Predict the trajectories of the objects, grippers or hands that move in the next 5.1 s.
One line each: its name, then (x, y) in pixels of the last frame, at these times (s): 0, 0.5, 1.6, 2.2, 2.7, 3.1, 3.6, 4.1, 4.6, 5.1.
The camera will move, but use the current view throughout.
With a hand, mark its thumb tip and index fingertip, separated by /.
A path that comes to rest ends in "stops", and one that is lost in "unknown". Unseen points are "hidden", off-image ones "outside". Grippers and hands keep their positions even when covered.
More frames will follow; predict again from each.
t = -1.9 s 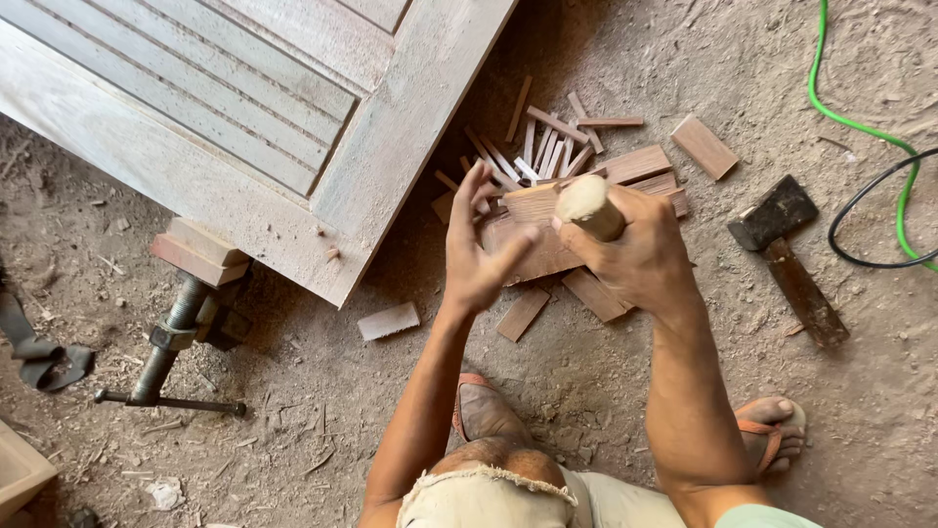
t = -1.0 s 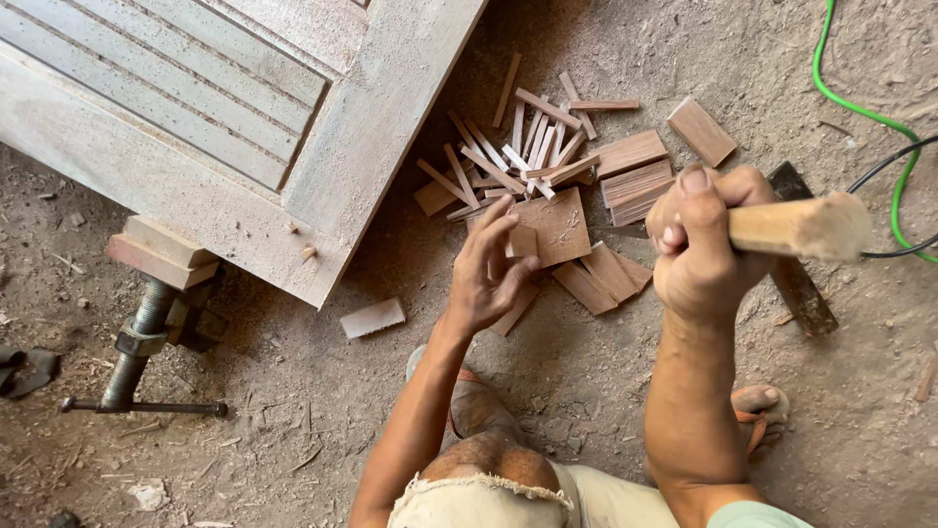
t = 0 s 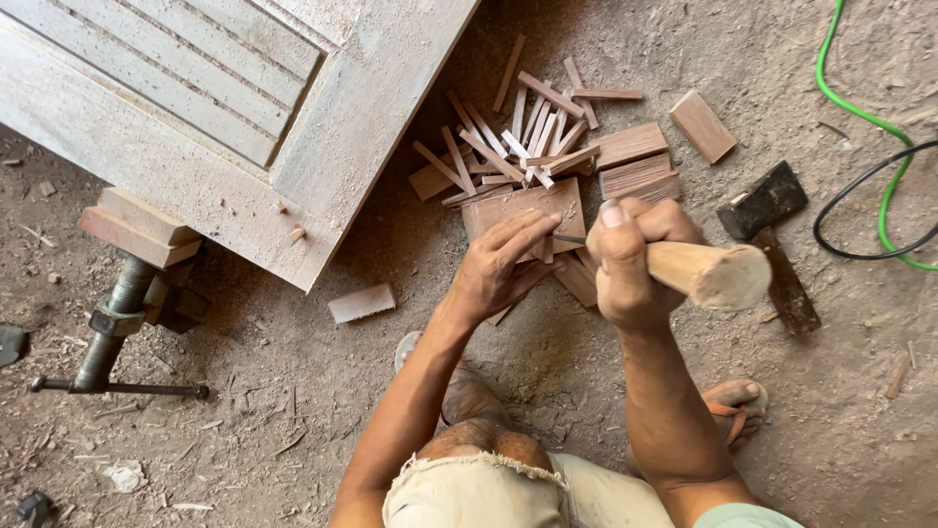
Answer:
chisel with wooden handle: (655, 260) (616, 287) (647, 234) (695, 256) (677, 349) (619, 260) (694, 224) (681, 249) (624, 283) (591, 307)
small reddish wood block: (544, 248) hidden (507, 239) (540, 237) (528, 241) (519, 245) (506, 250) (531, 229) hidden hidden
left hand: (559, 271)/(554, 217) (552, 282)/(567, 237) (511, 248)/(494, 204) (538, 246)/(538, 194) (556, 257)/(562, 227) (544, 270)/(553, 224) (531, 252)/(519, 218) (537, 242)/(537, 210) (540, 239)/(545, 214) (544, 231)/(551, 212)
right hand: (614, 220)/(633, 248) (570, 247)/(581, 265) (617, 196)/(624, 220) (653, 218)/(669, 248) (607, 259)/(622, 279) (567, 245)/(576, 258) (657, 182)/(669, 213) (636, 213)/(651, 240) (585, 236)/(606, 272) (551, 256)/(535, 275)

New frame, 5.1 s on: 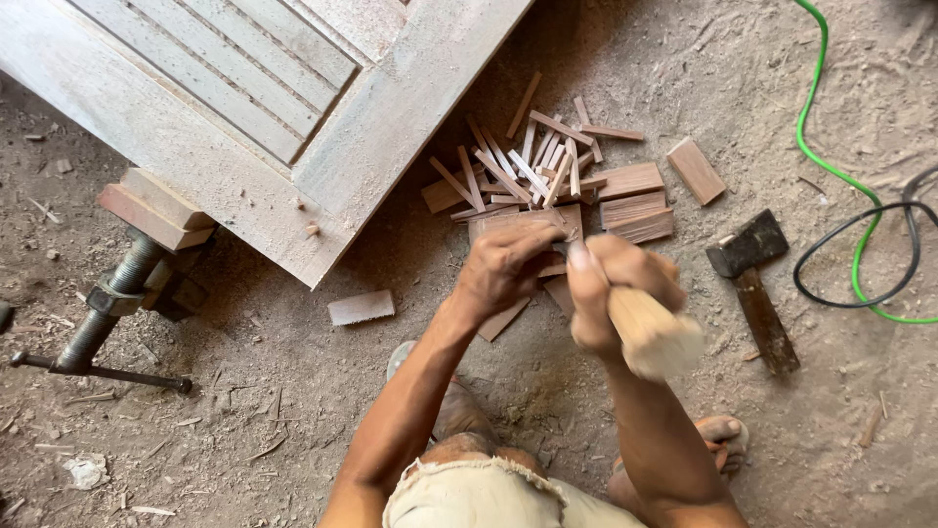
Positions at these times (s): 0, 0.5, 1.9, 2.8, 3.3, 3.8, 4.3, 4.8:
chisel with wooden handle: (621, 305) (654, 339) (914, 303) (919, 311) (908, 311) (900, 303) (729, 251) (606, 203)
small grooved wood block: (640, 227) (640, 227) (664, 230) (673, 261) (694, 281) stops
small reddish wood block: (633, 207) (633, 207) (633, 207) (633, 207) (647, 211) (654, 205) (645, 236) (479, 297)
left hand: (561, 247)/(571, 229) (571, 250)/(579, 232) (624, 234)/(644, 208) (640, 256)/(660, 220) (610, 227)/(632, 197) (632, 220)/(626, 204) (610, 256)/(620, 243) (473, 269)/(453, 272)
right hand: (587, 256)/(571, 273) (605, 296)/(616, 313) (900, 253)/(882, 284) (911, 256)/(893, 292) (897, 258)/(884, 296) (883, 256)/(884, 293) (689, 241)/(690, 230) (568, 184)/(568, 207)

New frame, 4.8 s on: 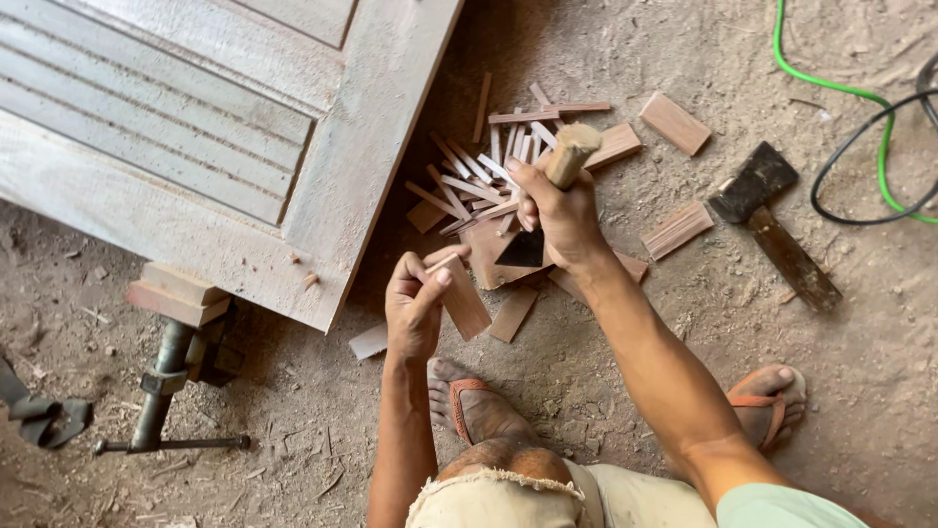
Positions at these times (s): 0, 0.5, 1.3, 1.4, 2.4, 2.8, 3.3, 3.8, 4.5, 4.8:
chisel with wooden handle: (558, 173) (652, 151) (624, 206) (612, 210) (561, 241) (646, 191) (628, 227) (628, 224) (655, 359) (605, 309)
small reddish wood block: (459, 296) (505, 253) (513, 244) (513, 243) (515, 251) (482, 242) (517, 240) (515, 244) hidden hidden
left hand: (446, 271)/(429, 278) (538, 264)/(504, 244) (537, 254)/(507, 198) (535, 254)/(508, 197) (531, 261)/(516, 207) (500, 251)/(470, 213) (528, 255)/(518, 214) (529, 256)/(518, 217) (543, 260)/(534, 233) (533, 257)/(525, 224)
right hand: (515, 165)/(524, 187) (603, 126)/(620, 163) (577, 174)/(599, 205) (571, 179)/(592, 211) (525, 221)/(541, 236) (607, 165)/(623, 190) (585, 196)/(608, 217) (572, 205)/(602, 227) (553, 266)/(571, 290) (535, 248)/(549, 266)

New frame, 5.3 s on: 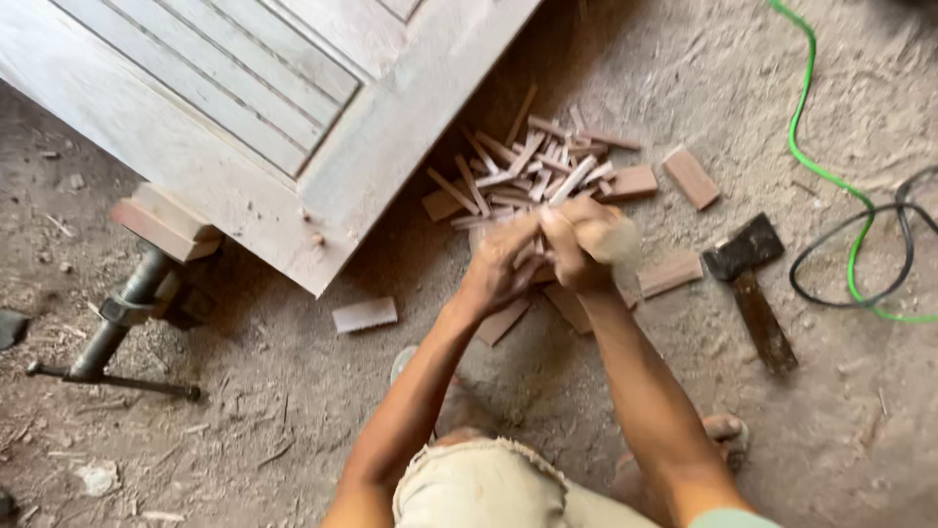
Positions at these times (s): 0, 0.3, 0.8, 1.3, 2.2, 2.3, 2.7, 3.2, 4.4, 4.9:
chisel with wooden handle: (596, 236) (684, 221) (692, 249) (647, 255) (635, 268) (636, 260) (640, 276) (601, 215) (861, 265) (898, 262)
small reddish wood block: hidden (509, 232) (547, 236) hidden hidden hidden hidden hidden hidden hidden
flat reddish wood block: (569, 308) (569, 308) (569, 308) (569, 308) (569, 308) (569, 308) (569, 308) (569, 308) (588, 309) (586, 341)
left hand: (548, 255)/(549, 213) (533, 237)/(516, 213) (560, 248)/(556, 222) (563, 246)/(562, 222) (556, 242)/(556, 211) (560, 249)/(570, 219) (566, 257)/(579, 220) (544, 242)/(545, 203) (586, 318)/(585, 309) (605, 321)/(595, 313)
right hand: (551, 216)/(558, 232) (652, 181)/(657, 210) (653, 210)/(668, 237) (621, 214)/(633, 245) (609, 267)/(620, 289) (612, 239)/(623, 264) (593, 231)/(600, 246) (560, 211)/(562, 231) (855, 222)/(835, 253) (888, 215)/(869, 248)

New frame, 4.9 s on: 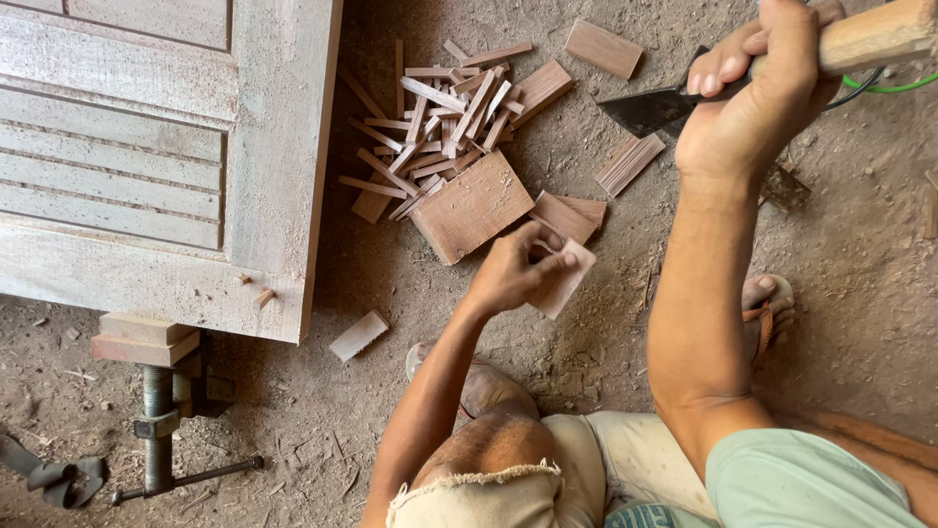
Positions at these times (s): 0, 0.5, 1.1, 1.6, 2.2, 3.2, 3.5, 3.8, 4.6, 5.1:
chisel with wooden handle: (818, 51) (897, 75) (525, 214) (481, 199) (479, 162) (560, 182) (553, 181) (484, 264) (491, 199) (580, 171)
flat reddish wood block: (561, 279) (568, 240) (459, 217) (435, 206) (473, 216) (475, 223) (474, 220) hidden hidden (463, 221)
left hand: (565, 254)/(557, 247) (561, 224)/(558, 215) (454, 202)/(473, 188) (454, 243)/(394, 192) (461, 266)/(412, 215) (487, 239)/(466, 192) (490, 239)/(462, 190) (485, 237)/(465, 191) (481, 252)/(451, 208) (479, 234)/(447, 199)
right hand: (778, 1)/(779, 50) (863, 17)/(843, 72) (492, 231)/(482, 200) (445, 244)/(448, 203) (447, 187)/(471, 195) (507, 157)/(538, 183) (505, 170)/(535, 190) (421, 224)/(459, 256) (449, 196)/(470, 213) (521, 147)/(554, 177)

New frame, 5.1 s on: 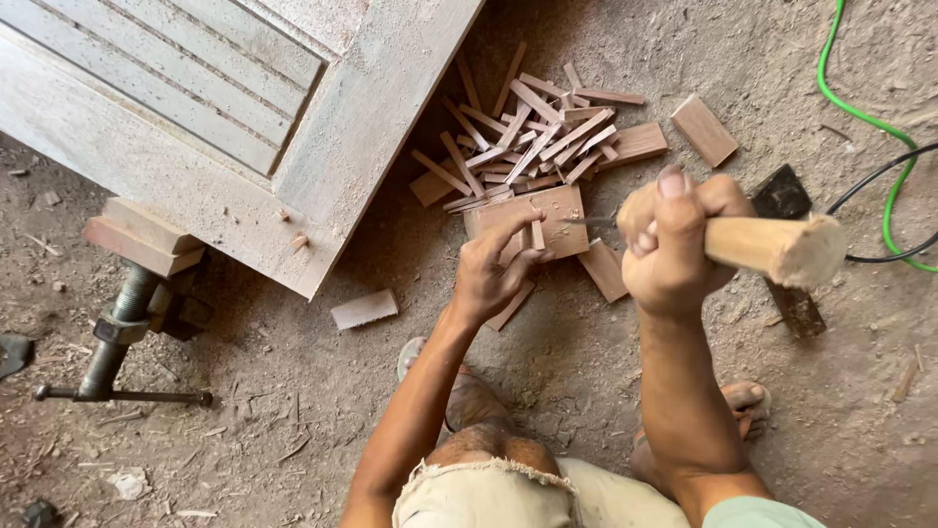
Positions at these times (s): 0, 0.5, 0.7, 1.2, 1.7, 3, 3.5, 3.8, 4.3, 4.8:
chisel with wooden handle: (712, 239) (670, 241) (627, 262) (597, 263) (684, 227) (666, 260) (618, 260) (627, 300) (638, 329) (586, 228)
flat reddish wood block: (533, 235) (535, 234) (528, 232) (510, 227) (492, 222) (536, 239) hidden hidden hidden (525, 243)
left hand: (544, 253)/(536, 210) (541, 251)/(545, 209) (545, 250)/(557, 219) (540, 263)/(550, 224) (509, 230)/(491, 186) (543, 246)/(549, 214) (544, 250)/(545, 218) (549, 243)/(552, 218) (548, 257)/(556, 227) (547, 244)/(535, 187)
right hand: (669, 196)/(679, 234) (627, 195)/(644, 229) (590, 212)/(621, 259) (563, 231)/(568, 250) (658, 175)/(665, 209) (623, 213)/(640, 244) (575, 214)/(601, 249) (589, 242)/(607, 280) (586, 281)/(603, 305) (546, 210)/(558, 227)

